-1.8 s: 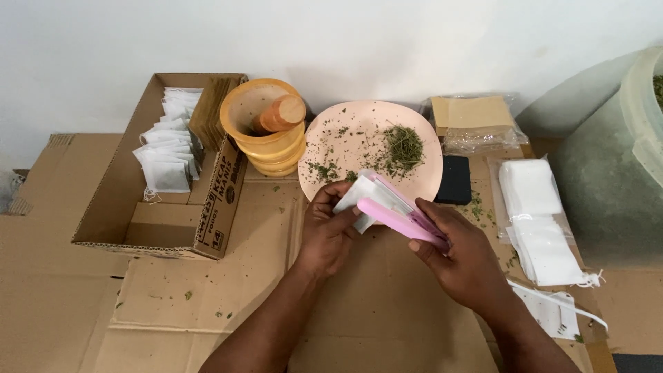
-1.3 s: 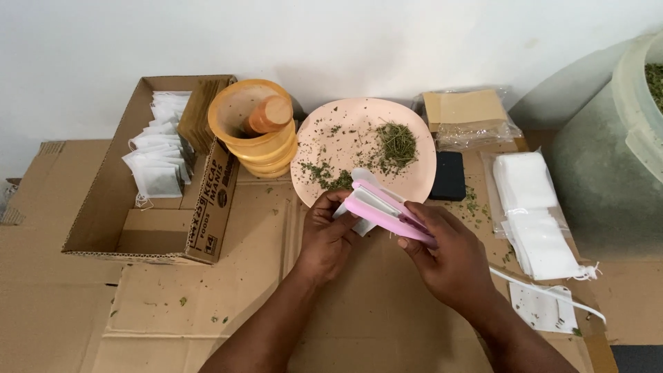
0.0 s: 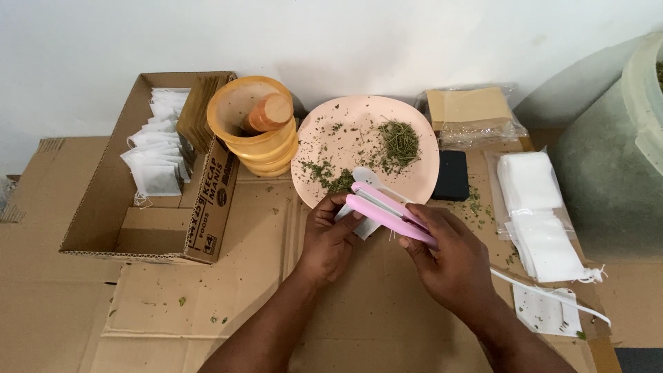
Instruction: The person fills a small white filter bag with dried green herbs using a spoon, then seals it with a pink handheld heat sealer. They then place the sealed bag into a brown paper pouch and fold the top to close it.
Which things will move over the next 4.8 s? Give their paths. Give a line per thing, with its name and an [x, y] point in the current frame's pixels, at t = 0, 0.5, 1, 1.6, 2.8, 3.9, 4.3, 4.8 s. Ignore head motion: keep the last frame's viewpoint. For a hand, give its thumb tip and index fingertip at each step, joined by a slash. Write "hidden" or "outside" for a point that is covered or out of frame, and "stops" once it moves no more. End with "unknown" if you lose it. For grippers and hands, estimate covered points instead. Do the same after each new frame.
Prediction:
small white filter bag: [363, 221] [364, 221] [365, 222] [374, 212] [381, 213] stops
pink handheld heat sealer: [393, 216] [393, 215] [394, 215] [409, 208] [418, 207] stops
left hand: [360, 213]/[355, 197] [361, 213]/[353, 199] [362, 215]/[356, 199] [371, 216]/[364, 202] [374, 223]/[372, 212] stops
right hand: [405, 239]/[411, 206] [404, 236]/[412, 206] [406, 236]/[412, 206] [420, 222]/[423, 200] [430, 226]/[434, 203] stops

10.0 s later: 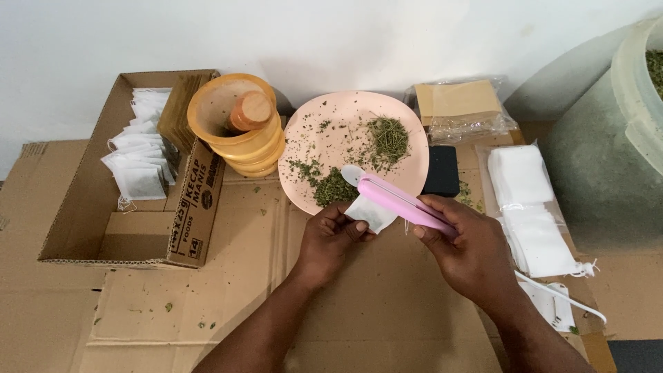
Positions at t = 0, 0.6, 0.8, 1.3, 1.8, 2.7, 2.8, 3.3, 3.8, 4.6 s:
small white filter bag: [371, 212] [372, 212] [371, 212] [372, 212] [374, 208] [285, 204] [283, 210] [302, 209] [290, 206] [290, 206]
pink handheld heat sealer: [406, 206] [407, 206] [407, 206] [407, 206] [434, 183] [500, 188] [503, 191] [510, 194] [478, 172] [475, 175]
left hand: [364, 221]/[364, 212] [363, 223]/[364, 213] [364, 222]/[364, 212] [364, 223]/[363, 211] [361, 221]/[361, 210] [287, 219]/[286, 211] [284, 226]/[284, 220] [290, 219]/[291, 210] [282, 207]/[275, 192] [274, 204]/[274, 198]
right hand: [417, 224]/[422, 199] [419, 223]/[424, 196] [418, 222]/[422, 198] [417, 226]/[422, 200] [424, 209]/[437, 175] [481, 196]/[503, 176] [478, 196]/[499, 174] [481, 198]/[496, 178] [453, 186]/[464, 169] [417, 117]/[438, 113]

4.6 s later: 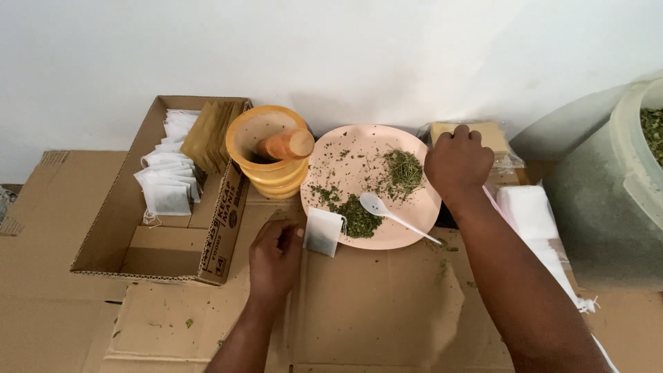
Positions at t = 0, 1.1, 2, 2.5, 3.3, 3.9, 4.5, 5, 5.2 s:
brown paper pouch: [479, 135] [474, 135] [391, 184] [405, 207] [384, 171] [387, 158] [388, 180] [393, 192] [396, 198]
left hand: [297, 227]/[296, 221] [297, 228]/[296, 221] [297, 226]/[297, 219] [345, 236]/[338, 204] [368, 177]/[366, 172] [374, 197]/[382, 161] [387, 214]/[392, 154] [399, 226]/[403, 165] [395, 228]/[407, 171]
right hand: [429, 151]/[448, 149] [437, 151]/[445, 154] [406, 207]/[392, 193] [420, 246]/[407, 222] [421, 194]/[413, 192] [408, 171]/[404, 180] [399, 186]/[401, 197] [404, 200]/[408, 207] [402, 209]/[416, 219]

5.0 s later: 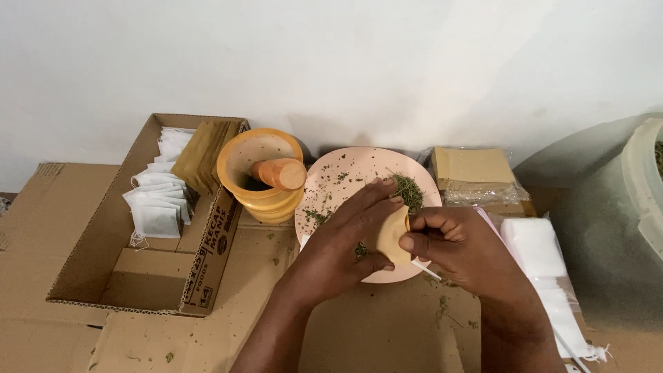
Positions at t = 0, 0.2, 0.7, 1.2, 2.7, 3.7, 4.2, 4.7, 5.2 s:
brown paper pouch: [392, 233] [393, 242] [394, 244] [395, 246] [387, 225] [390, 220] [394, 211] [395, 218] [393, 217]
left hand: [397, 266]/[403, 203] [393, 269]/[407, 210] [397, 267]/[406, 210] [402, 273]/[409, 214] [397, 251]/[392, 194] [392, 245]/[393, 196] [388, 249]/[394, 199] [391, 238]/[395, 202] [394, 243]/[392, 204]
right hand: [403, 237]/[408, 245] [402, 248]/[416, 258] [406, 247]/[406, 252] [408, 248]/[408, 252] [401, 223]/[414, 213] [400, 229]/[415, 219] [400, 224]/[414, 210] [392, 226]/[401, 206] [389, 227]/[395, 209]

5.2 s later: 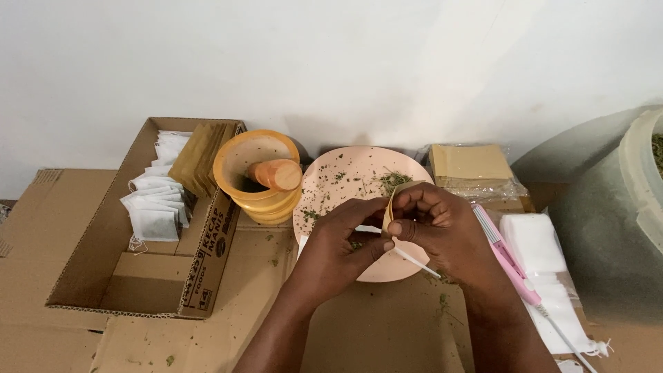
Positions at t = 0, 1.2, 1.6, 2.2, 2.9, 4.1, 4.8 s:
brown paper pouch: [390, 214] [388, 212] [388, 209] [389, 232] [381, 231] stops
left hand: [391, 240]/[389, 201] [375, 239]/[387, 198] [381, 245]/[387, 189] [387, 266]/[392, 193] [360, 220]/[365, 203] [358, 212]/[364, 202] [358, 213]/[364, 208]
right hand: [385, 224]/[392, 207] [380, 222]/[387, 211] [392, 222]/[398, 214] [394, 236]/[397, 224] [417, 228]/[417, 219] [398, 237]/[393, 210] [398, 211]/[397, 208]

